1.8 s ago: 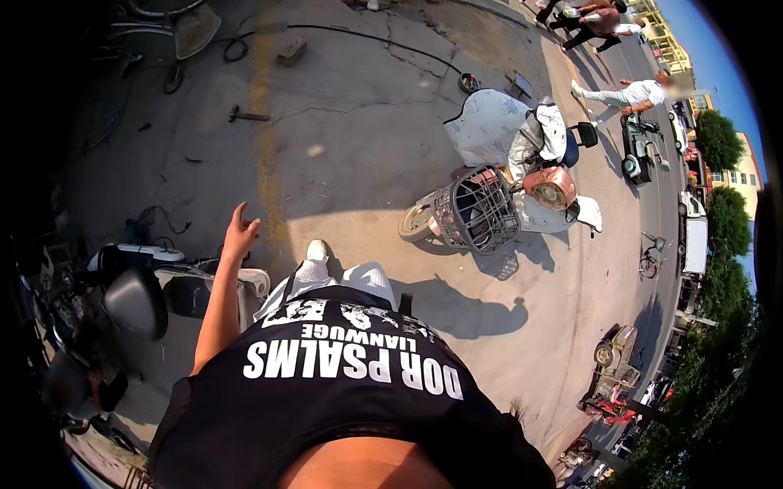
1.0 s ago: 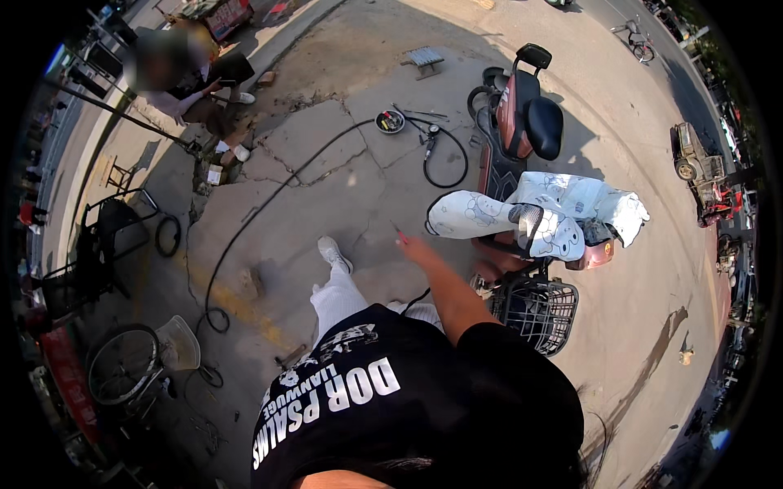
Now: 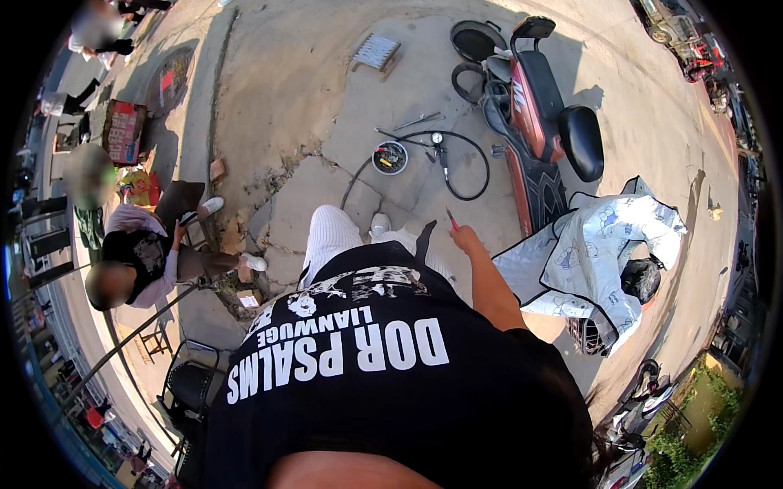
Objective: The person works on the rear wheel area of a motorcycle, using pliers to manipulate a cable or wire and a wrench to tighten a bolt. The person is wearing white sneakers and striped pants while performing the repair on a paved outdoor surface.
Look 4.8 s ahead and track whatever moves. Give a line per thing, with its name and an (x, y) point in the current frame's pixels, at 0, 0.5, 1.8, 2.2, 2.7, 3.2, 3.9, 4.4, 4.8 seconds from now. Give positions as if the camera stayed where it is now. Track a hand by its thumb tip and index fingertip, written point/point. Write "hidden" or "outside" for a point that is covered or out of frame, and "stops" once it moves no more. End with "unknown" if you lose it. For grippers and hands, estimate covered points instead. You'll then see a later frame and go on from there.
red-handled pliers: (453, 221) (436, 190) (450, 60) (441, 57) (463, 61) (458, 64) (465, 74) stops
left hand: (271, 286)/(275, 285) (233, 140)/(237, 142) (433, 7)/(434, 11) (436, 52)/(439, 55) (458, 81)/(456, 84) (454, 92)/(451, 93) (476, 89)/(489, 89) (480, 84)/(491, 86) (480, 83)/(484, 87)
right hand: (448, 229)/(456, 237) (430, 192)/(429, 203) (457, 57)/(450, 62) (434, 54)/(437, 58) (455, 57)/(457, 61) (454, 62)/(448, 65) (462, 72)/(458, 76) stops

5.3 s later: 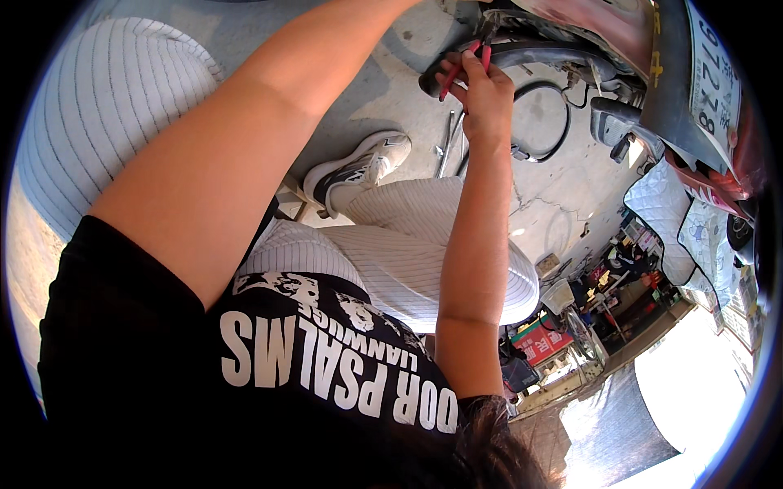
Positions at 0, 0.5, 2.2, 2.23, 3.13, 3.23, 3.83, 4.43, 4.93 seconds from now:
red-handled pliers: (475, 51) (474, 36) (484, 35) (483, 35) (493, 36) (492, 37) (485, 38) (497, 37) (499, 39)
right hand: (471, 53)/(459, 58) (470, 40)/(453, 45) (479, 38)/(469, 42) (478, 37)/(468, 42) (485, 31)/(468, 45) (483, 32)/(466, 47) (479, 32)/(464, 42) (483, 35)/(472, 53) (488, 37)/(492, 58)

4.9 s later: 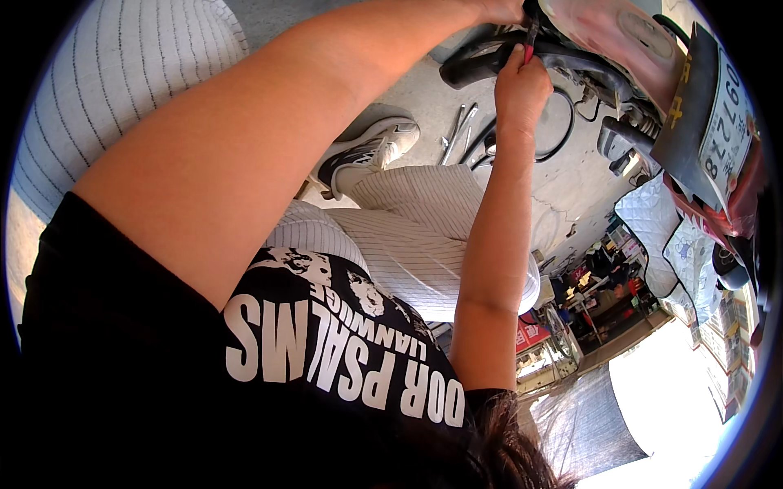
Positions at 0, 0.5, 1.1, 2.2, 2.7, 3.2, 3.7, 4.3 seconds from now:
red-handled pliers: (529, 49) (535, 53) (530, 51) (520, 75) (528, 101) (523, 128) (468, 128) (420, 131)
left hand: (545, 14)/(547, 12) (547, 16)/(551, 7) (545, 13)/(545, 8) (547, 21)/outside (521, 26)/(509, 23) (543, 137)/(538, 131) (501, 145)/(501, 146) (491, 138)/(490, 138)
right hand: (518, 46)/(517, 65) (525, 53)/(531, 67) (521, 53)/(515, 66) (516, 79)/(516, 91) (536, 132)/(534, 139) (538, 187)/(541, 183) (466, 160)/(458, 158) (491, 158)/(487, 151)

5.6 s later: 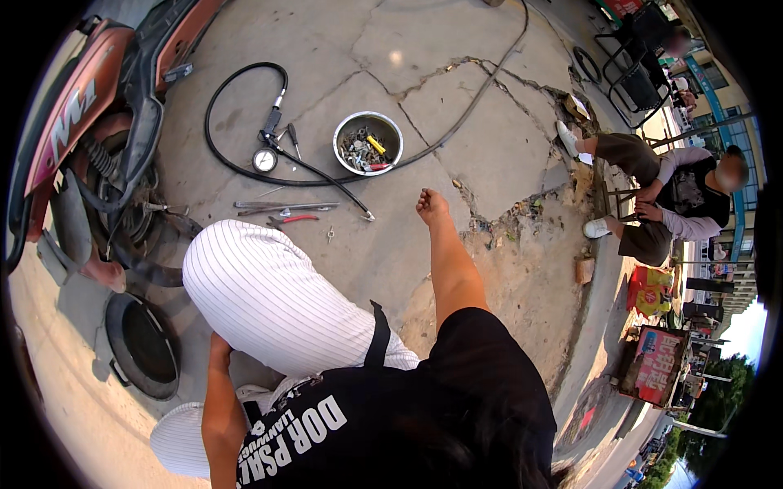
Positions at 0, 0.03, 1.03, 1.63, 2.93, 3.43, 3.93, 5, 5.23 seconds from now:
black rubber inner tube: (149, 269) (149, 269) (149, 269) (157, 281) (167, 271) (151, 276) (159, 289) (149, 283) (146, 280)
left hand: (229, 318)/(230, 314) (228, 317)/(229, 313) (151, 286)/(152, 280) (141, 269)/(148, 258) (141, 269)/(149, 256) (139, 273)/(149, 261) (134, 275)/(141, 261) (129, 274)/(138, 260) (134, 288)/(149, 268)
right hand: (427, 188)/(423, 189) (412, 190)/(408, 193) (183, 256)/(190, 252) (157, 253)/(146, 241) (166, 250)/(165, 243) (141, 255)/(141, 250) (155, 259)/(148, 252) (135, 258)/(130, 254) (137, 251)/(138, 245)

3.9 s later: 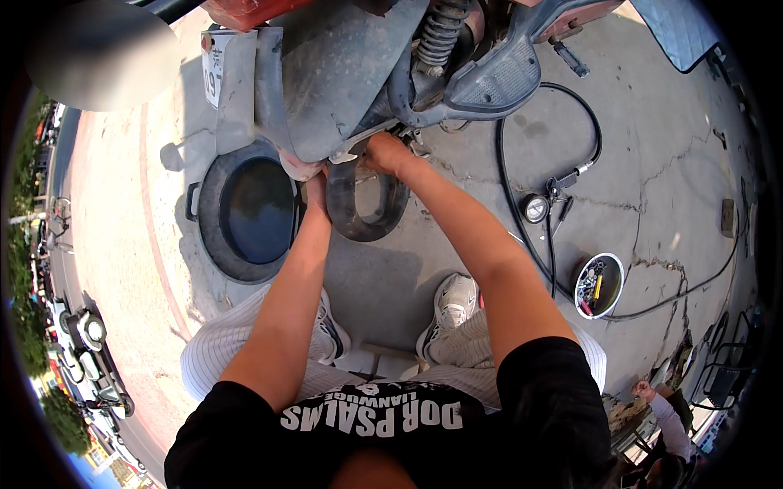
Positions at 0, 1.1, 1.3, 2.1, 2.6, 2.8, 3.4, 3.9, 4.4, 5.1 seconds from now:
black rubber inner tube: (346, 210) (346, 202) (350, 204) (339, 215) (329, 205) (336, 201) (332, 196) (333, 186) (329, 180) (336, 186)
left hand: (318, 150)/(338, 143) (316, 148)/(338, 142) (314, 174)/(347, 169) (325, 197)/(340, 200) (309, 219)/(322, 227) (328, 217)/(344, 221) (320, 213)/(335, 217) (317, 210)/(329, 213) (312, 202)/(327, 207) (321, 195)/(328, 190)
right hand: (357, 163)/(355, 144) (345, 148)/(340, 134) (357, 147)/(359, 138) (384, 143)/(381, 151) (360, 133)/(345, 135) (385, 128)/(372, 130) (379, 126)/(363, 130) (357, 128)/(347, 131) (364, 134)/(349, 133) (364, 147)/(354, 156)

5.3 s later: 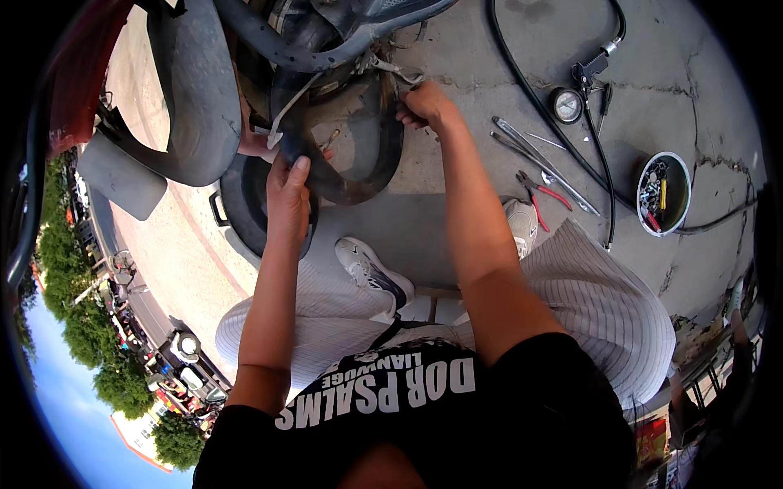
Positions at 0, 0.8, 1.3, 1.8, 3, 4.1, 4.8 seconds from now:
black rubber inner tube: (316, 171) (341, 170) (332, 170) (317, 160) (360, 125) (332, 116) (344, 120)
left hand: (306, 153)/(311, 138) (307, 131)/(322, 129) (294, 137)/(314, 132) (325, 167)/(335, 156) (380, 153)/(382, 141) (336, 99)/(314, 89) (333, 128)/(341, 119)
right hand: (394, 96)/(395, 106) (398, 58)/(397, 49) (397, 35)/(400, 25) outside (411, 126)/(396, 129) (555, 160)/(560, 156) (533, 158)/(542, 150)

